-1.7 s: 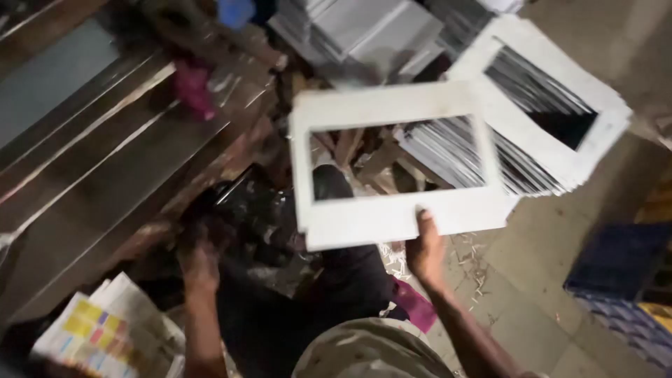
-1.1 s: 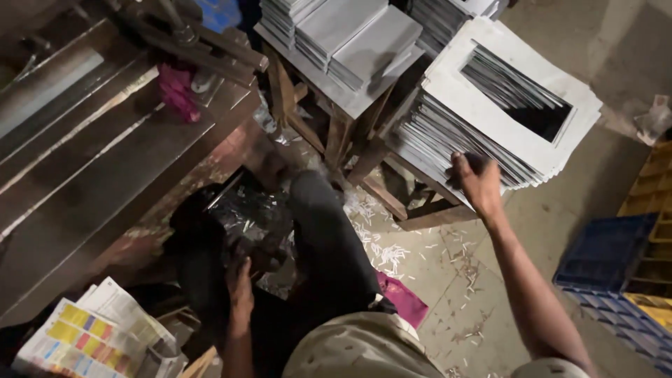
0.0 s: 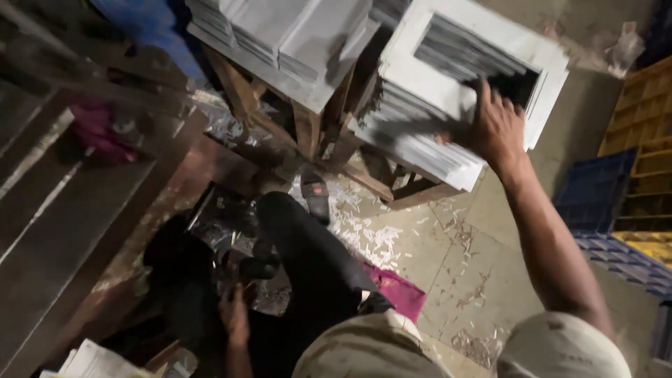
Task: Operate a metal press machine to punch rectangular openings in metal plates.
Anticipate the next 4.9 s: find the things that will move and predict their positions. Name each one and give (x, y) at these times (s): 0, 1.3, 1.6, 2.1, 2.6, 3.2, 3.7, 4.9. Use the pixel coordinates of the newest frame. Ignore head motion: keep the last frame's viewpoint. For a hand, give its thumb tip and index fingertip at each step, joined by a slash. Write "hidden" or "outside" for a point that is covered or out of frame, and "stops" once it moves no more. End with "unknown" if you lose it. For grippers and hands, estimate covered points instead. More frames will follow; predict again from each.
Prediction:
grey metal plate: outside outside outside outside outside (239, 239) (248, 253) (519, 47)
grey metal plate: hidden outside outside outside outside (17, 200) outside outside
left hand: (239, 286)/(239, 279) outside outside outside outside (39, 251)/(56, 233) outside (220, 265)/(222, 261)
right hand: (439, 143)/(484, 71) (241, 308)/(227, 288) (235, 304)/(223, 288) (21, 185)/(50, 225) (64, 190)/(85, 221) (285, 259)/(283, 253) (284, 267)/(283, 279) (529, 113)/(490, 117)

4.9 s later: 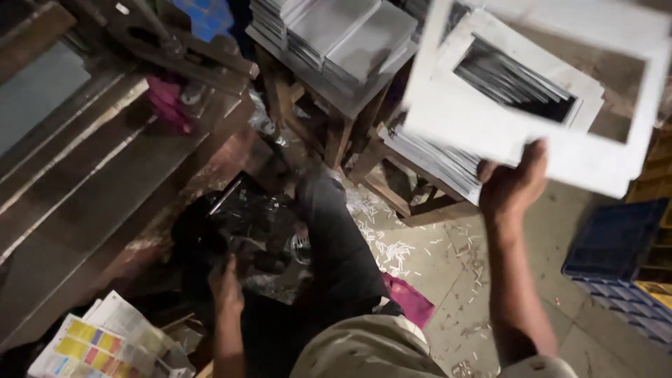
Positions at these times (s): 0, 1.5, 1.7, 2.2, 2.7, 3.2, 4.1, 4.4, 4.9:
grey metal plate: (541, 79) hidden hidden hidden hidden hidden hidden (461, 99) (461, 99)
grey metal plate: (34, 92) (34, 92) (34, 92) (49, 118) (231, 211) (278, 238) (290, 239) (316, 222) (490, 121)
grey metal plate: hidden outside outside outside (41, 261) (27, 152) (22, 125) (26, 114) (26, 114)
left hand: (232, 253)/(234, 250) outside outside outside (93, 315)/(117, 314) (47, 189)/(62, 179) (5, 144)/(26, 161) (58, 148)/(72, 160) (245, 267)/(248, 261)
right hand: (545, 142)/(507, 142) (234, 260)/(237, 248) (157, 176)/(169, 187) (58, 119)/(72, 152) (279, 231)/(269, 222) (316, 247)/(315, 250) (330, 250)/(330, 243) (354, 250)/(353, 246) (514, 192)/(494, 185)

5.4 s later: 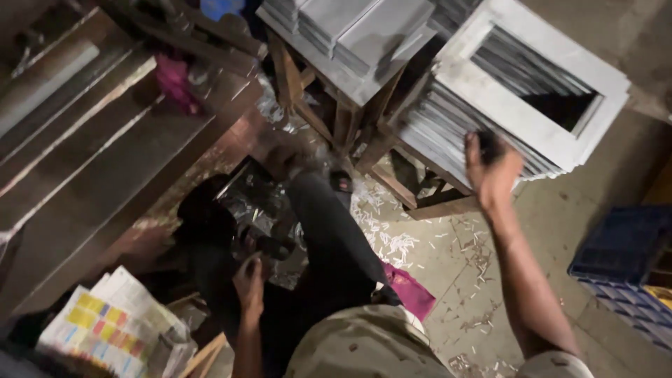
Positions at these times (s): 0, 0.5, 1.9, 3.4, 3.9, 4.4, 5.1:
grey metal plate: (44, 89) hidden (61, 82) (284, 226) (426, 144) (631, 33) hidden
grey metal plate: outside outside (118, 298) (54, 83) (84, 79) stops
left hand: (258, 261)/(259, 256) outside outside/(102, 377) (68, 103)/(87, 111) (243, 243)/(245, 239) (270, 242)/(270, 231) outside
right hand: (471, 135)/(476, 136) (344, 182)/(348, 167) (84, 78)/(95, 114) (332, 238)/(332, 232) (454, 193)/(436, 190) (586, 100)/(554, 111) (286, 259)/(286, 260)

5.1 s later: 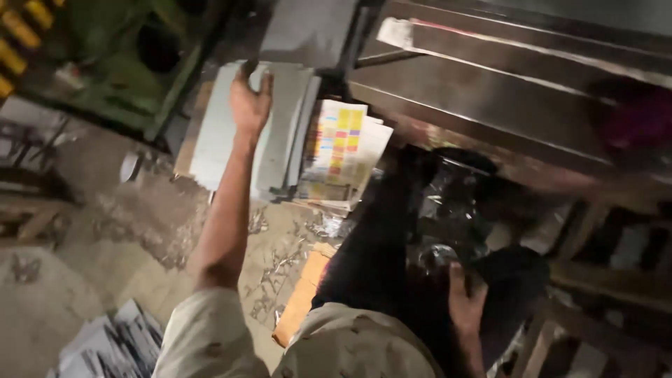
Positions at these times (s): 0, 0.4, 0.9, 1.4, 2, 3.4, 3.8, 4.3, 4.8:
grey metal plate: (598, 13) (598, 13) (598, 13) outside (505, 187) outside outside hidden hidden
grey metal plate: (250, 126) (244, 131) (229, 94) (372, 167) (468, 88) outside stops
grey metal plate: hidden hidden hidden (246, 134) (246, 134) (246, 134) (246, 134) (246, 134) (245, 116)
left hand: (272, 71)/(260, 66) (297, 145)/(275, 115) (197, 141)/(200, 127) (325, 197)/(329, 186) (419, 125)/(412, 113) (447, 198)/(449, 193) (444, 219)/(448, 216) (360, 151)/(357, 147) (311, 143)/(268, 110)
right hand: (452, 264)/(447, 261) (440, 255)/(432, 258) (515, 118)/(496, 122) outside/(509, 13) (504, 228)/(515, 222) outside outside (495, 277)/(477, 269) (464, 248)/(464, 253)

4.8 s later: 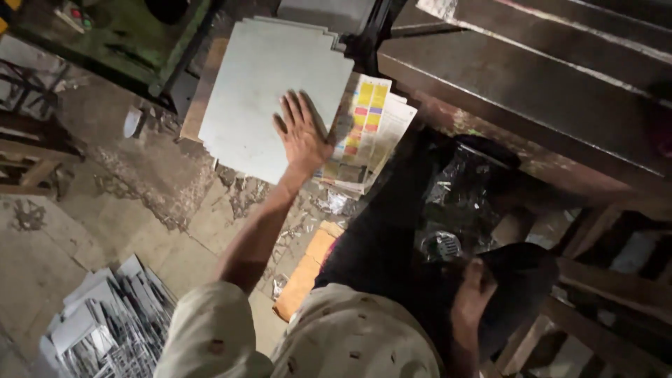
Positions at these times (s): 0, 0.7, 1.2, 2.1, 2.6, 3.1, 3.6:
grey metal plate: outside outside (633, 6) (505, 254) (496, 263) outside outside
grey metal plate: (273, 103) (330, 139) (390, 170) (605, 20) outside outside outside
left hand: (337, 136)/(296, 96) (285, 177)/(276, 155) (342, 217)/(349, 199) (559, 72)/(554, 66) outside/(589, 17) (497, 189)/(496, 187) (456, 239)/(460, 230)
right hand: (483, 264)/(481, 269) (599, 76)/(547, 94) (642, 35)/(588, 57) (509, 311)/(509, 303) (495, 317)/(487, 310) outside outside

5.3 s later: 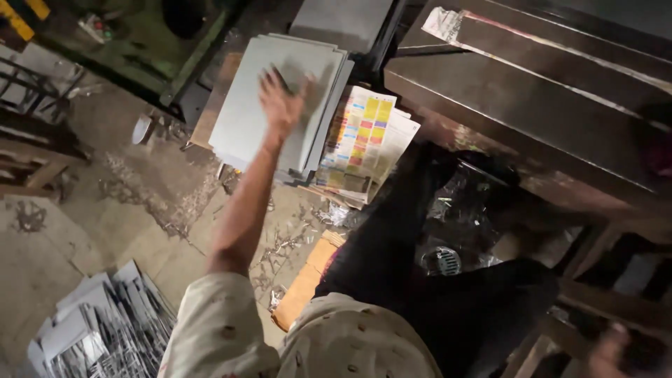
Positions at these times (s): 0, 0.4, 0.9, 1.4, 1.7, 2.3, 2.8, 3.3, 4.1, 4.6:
grey metal plate: (625, 13) (625, 13) (625, 13) (662, 6) (585, 120) (489, 238) (494, 257) outside outside hidden
grey metal plate: (275, 103) (283, 107) (275, 94) (403, 159) (457, 143) outside outside outside outside hidden
left hand: (304, 73)/(271, 57) (329, 133)/(306, 100) (245, 145)/(234, 131) (361, 205)/(367, 186) (409, 168)/(409, 156) (569, 31)/(564, 35) (636, 4)/(621, 21) (477, 205)/(479, 199) (415, 195)/(412, 189) (353, 116)/(320, 75)
right hand: (602, 332)/(659, 341) (475, 254)/(491, 247) (558, 117)/(542, 117) outside/(615, 52) (532, 211)/(540, 195) (482, 294)/(472, 286) (483, 315)/(478, 308) outside (519, 316)/(503, 305) (477, 266)/(479, 266)

